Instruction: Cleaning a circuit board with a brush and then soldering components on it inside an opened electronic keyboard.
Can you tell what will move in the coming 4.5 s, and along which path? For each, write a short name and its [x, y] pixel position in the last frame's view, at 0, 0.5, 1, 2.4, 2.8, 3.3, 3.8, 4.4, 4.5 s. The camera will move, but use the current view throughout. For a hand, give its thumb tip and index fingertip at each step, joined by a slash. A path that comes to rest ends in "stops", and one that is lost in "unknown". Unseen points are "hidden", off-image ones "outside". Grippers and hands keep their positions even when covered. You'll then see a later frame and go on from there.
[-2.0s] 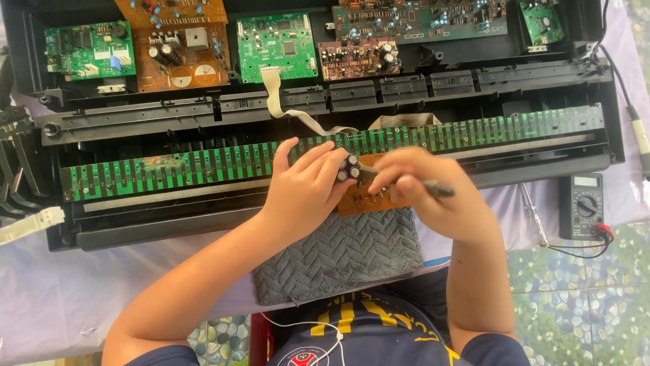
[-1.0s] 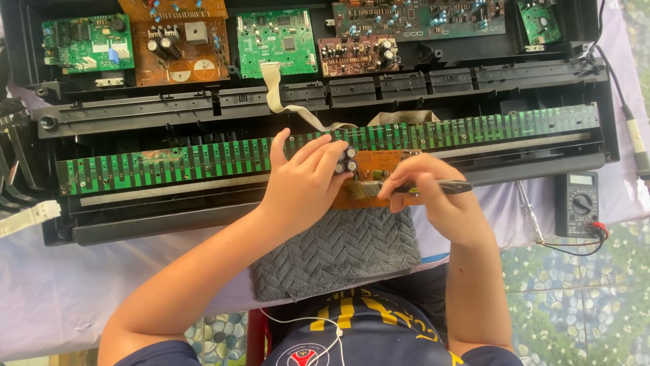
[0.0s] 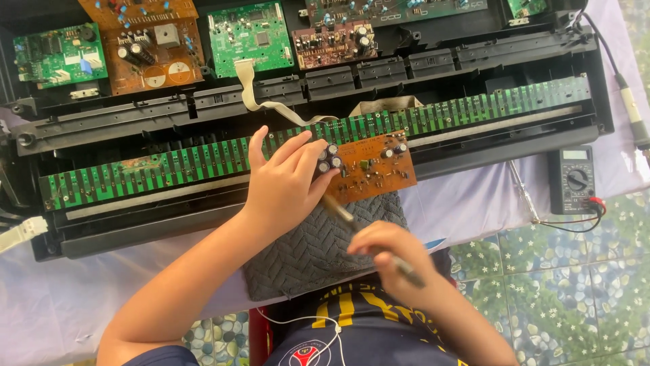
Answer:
small paintbrush with black handle: [372, 240] [470, 196] [425, 189] [470, 209] [510, 234] [577, 236] [557, 213] [548, 208] [549, 204]
left hand: [334, 166]/[323, 150] [332, 164]/[324, 146] [336, 157]/[330, 137] [330, 165]/[322, 146] stops
right hand: [384, 260]/[352, 249] [445, 216]/[442, 210] [409, 197]/[400, 188] [443, 226]/[452, 220] [501, 238]/[498, 234] [641, 279]/[607, 245] [592, 235]/[587, 234] [570, 236]/[564, 237] [575, 232]/[567, 234]

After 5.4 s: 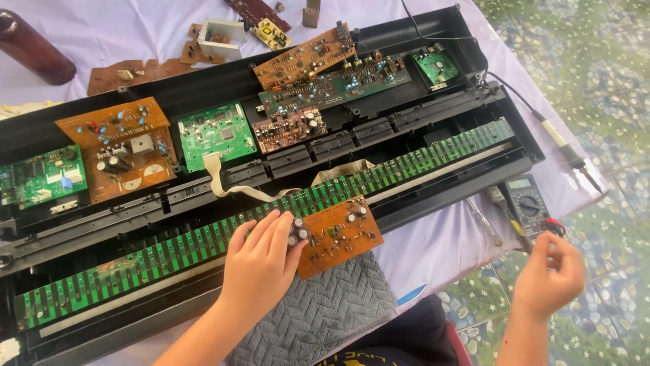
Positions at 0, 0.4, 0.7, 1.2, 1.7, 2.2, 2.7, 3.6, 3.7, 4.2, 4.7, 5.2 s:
white and grey soldering iron: [563, 145] [563, 145] [562, 143] [580, 129] [582, 88] [385, 129] [352, 126] [342, 148] stops
left hand: [300, 240]/[292, 220] [305, 243]/[294, 223] [308, 244]/[296, 222] [307, 244]/[296, 223] [304, 242]/[293, 222] [297, 237]/[284, 218] [298, 226]/[287, 208] [293, 219]/[292, 201] stops
right hand: [549, 239]/[546, 236] [575, 164]/[598, 148] [553, 148]/[558, 144] [575, 115]/[584, 130] [566, 49]/[590, 77] [393, 112]/[379, 138] [333, 118]/[334, 130] [324, 155]/[325, 166] [323, 156]/[325, 167] [325, 159]/[327, 169] [327, 158]/[330, 168] [324, 163]/[325, 170]

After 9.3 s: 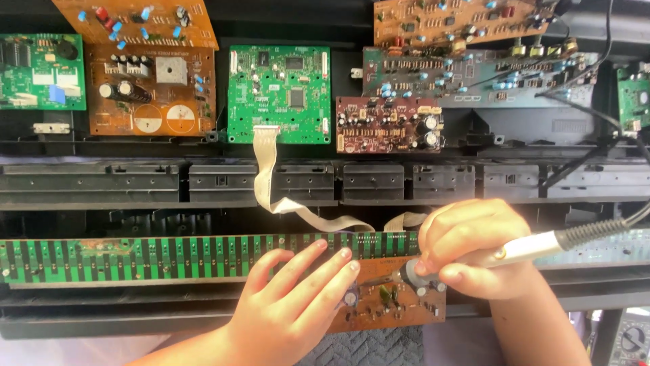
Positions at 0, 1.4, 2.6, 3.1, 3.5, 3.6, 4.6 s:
white and grey soldering iron: [479, 260] [488, 260] [489, 268] [491, 299] [484, 311] [484, 309] [485, 288]
left hand: [338, 288]/[355, 268] [385, 247]/[381, 255] [391, 248]/[387, 253] stops
right hand: [441, 273]/[425, 269] [443, 237]/[435, 254] [450, 243]/[438, 258] [451, 296]/[437, 290] [433, 317]/[430, 306] [435, 315]/[432, 302] [431, 280]/[431, 284]

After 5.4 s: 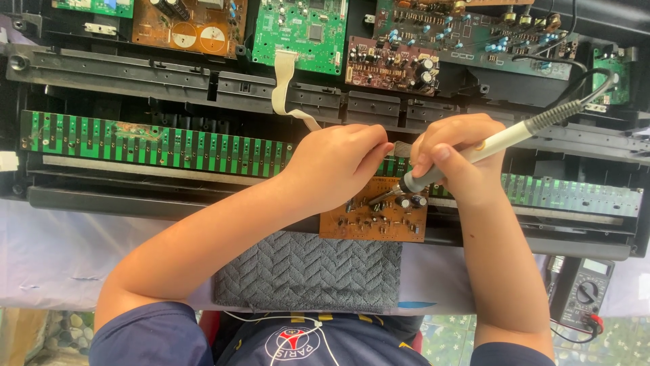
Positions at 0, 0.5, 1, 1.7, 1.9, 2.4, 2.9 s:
white and grey soldering iron: [465, 158] [470, 158] [466, 158] [459, 164] [456, 165] [450, 171] [455, 171]
right hand: [428, 143]/[421, 165] [435, 144]/[427, 168] [429, 145]/[424, 169] [416, 156]/[414, 175] [416, 158]/[414, 177] [407, 170]/[411, 183] [414, 171]/[415, 185]

